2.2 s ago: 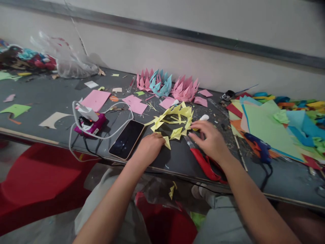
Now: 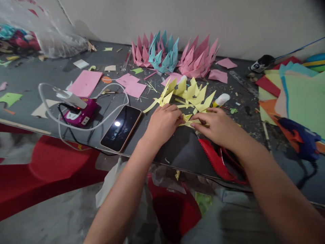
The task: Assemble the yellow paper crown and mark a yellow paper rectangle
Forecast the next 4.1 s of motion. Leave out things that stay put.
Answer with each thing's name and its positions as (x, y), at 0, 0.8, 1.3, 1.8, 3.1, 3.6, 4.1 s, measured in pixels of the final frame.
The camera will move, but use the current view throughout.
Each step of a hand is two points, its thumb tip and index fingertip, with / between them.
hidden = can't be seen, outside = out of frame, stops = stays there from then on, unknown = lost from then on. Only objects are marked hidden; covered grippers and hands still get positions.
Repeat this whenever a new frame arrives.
left hand: (182, 120)/(180, 121) (183, 119)/(182, 122) (181, 123)/(181, 127) (180, 129)/(181, 126) (180, 124)/(179, 131) (178, 127)/(184, 126) (169, 130)/(169, 130)
right hand: (191, 123)/(189, 122) (190, 123)/(190, 123) (188, 128)/(189, 132) (186, 130)/(188, 133) (186, 128)/(189, 133) (191, 129)/(190, 135) (192, 127)/(190, 124)

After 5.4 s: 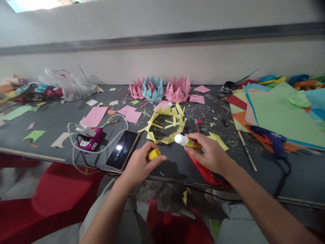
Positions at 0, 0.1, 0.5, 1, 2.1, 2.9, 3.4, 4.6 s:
yellow glue stick: (189, 142) (185, 147) (182, 155) (183, 159) (208, 104) (206, 107) stops
yellow glue stick cap: (154, 155) (160, 156) (163, 154) (168, 157) (206, 97) (210, 101) stops
red utility knife: (202, 169) (202, 169) (202, 169) (202, 169) (202, 169) (202, 169) (199, 163) (213, 121)
left hand: (164, 156)/(157, 153) (171, 161)/(163, 153) (173, 159)/(169, 148) (165, 148)/(173, 156) (184, 146)/(186, 156) (147, 124)/(153, 129) (144, 125)/(147, 126) (147, 129)/(147, 127)
right hand: (187, 147)/(186, 140) (185, 153)/(183, 144) (183, 159)/(179, 152) (186, 160)/(180, 154) (203, 102)/(205, 101) (200, 112)/(210, 102) (195, 161)/(192, 150) (215, 127)/(214, 120)

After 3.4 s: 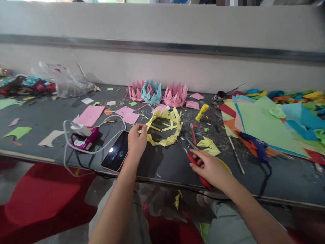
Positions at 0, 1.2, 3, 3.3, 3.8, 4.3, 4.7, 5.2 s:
yellow paper crown: (164, 127) (164, 128) (170, 129) (165, 130) (164, 133) (169, 131) (168, 132) (173, 137)
red utility knife: (196, 165) (210, 125) (214, 133) stops
blue hot glue gun: (256, 144) (256, 144) (257, 143) (273, 136) (253, 133) (250, 138) (221, 149) (208, 153)
left hand: (144, 127)/(146, 128) (145, 131)/(145, 129) (152, 129)/(147, 126) (141, 131)/(142, 132) (148, 133)/(150, 131) (148, 131)/(148, 126) (152, 131)/(152, 131) (160, 136)/(156, 137)
right hand: (192, 164)/(188, 153) (210, 132)/(209, 125) (255, 149)/(260, 152) (262, 146)/(269, 149) (239, 144)/(241, 142) (230, 148)/(232, 145) (212, 158)/(208, 154) (205, 161)/(201, 160)

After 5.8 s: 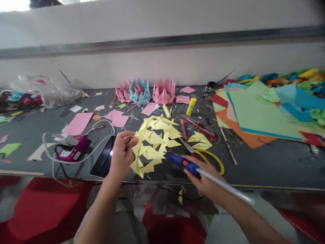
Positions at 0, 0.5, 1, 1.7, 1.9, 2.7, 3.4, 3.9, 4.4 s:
yellow paper crown: (154, 144) (155, 145) (166, 146) (172, 145) (173, 145) (172, 145) (172, 145) (163, 144) (156, 142)
blue hot glue gun: (185, 163) (194, 155) (193, 160) (198, 163) (197, 163) (201, 163) (209, 162) (248, 134) (251, 137)
left hand: (137, 139)/(135, 137) (141, 137)/(137, 136) (153, 138)/(152, 136) (160, 139)/(160, 136) (161, 139)/(161, 137) (161, 139)/(161, 137) (160, 139)/(160, 136) (151, 135)/(149, 133) (139, 136)/(138, 134)
right hand: (189, 168)/(181, 158) (191, 164)/(189, 159) (190, 168)/(189, 163) (197, 172)/(194, 165) (195, 173)/(193, 161) (201, 172)/(197, 156) (207, 171)/(204, 158) (238, 139)/(243, 144) (252, 140)/(256, 145)

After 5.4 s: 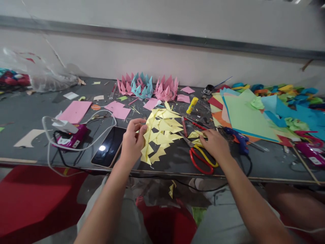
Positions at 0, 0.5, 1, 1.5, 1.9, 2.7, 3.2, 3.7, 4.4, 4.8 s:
yellow paper crown: (160, 133) (159, 133) (160, 132) (161, 134) (162, 134) (163, 135) (164, 134) (163, 135) (168, 134) (169, 135)
folded yellow paper spike: (201, 136) (200, 149) (193, 163) (179, 154) (178, 160) (173, 157) (173, 166) (174, 160) (170, 143) (172, 142)
left hand: (145, 127)/(145, 124) (145, 127)/(146, 124) (146, 128)/(147, 125) (150, 130)/(152, 127) (152, 131)/(153, 128) (153, 130)/(155, 129) (154, 130)/(156, 129) (156, 130)/(158, 129) stops
right hand: (202, 135)/(201, 133) (206, 152)/(202, 147) (197, 162)/(193, 160) (185, 155)/(183, 151) (180, 158)/(178, 156) (177, 159)/(175, 158) (181, 178)/(173, 167) (190, 165)/(180, 163) (175, 151)/(170, 148) (176, 153)/(171, 150)

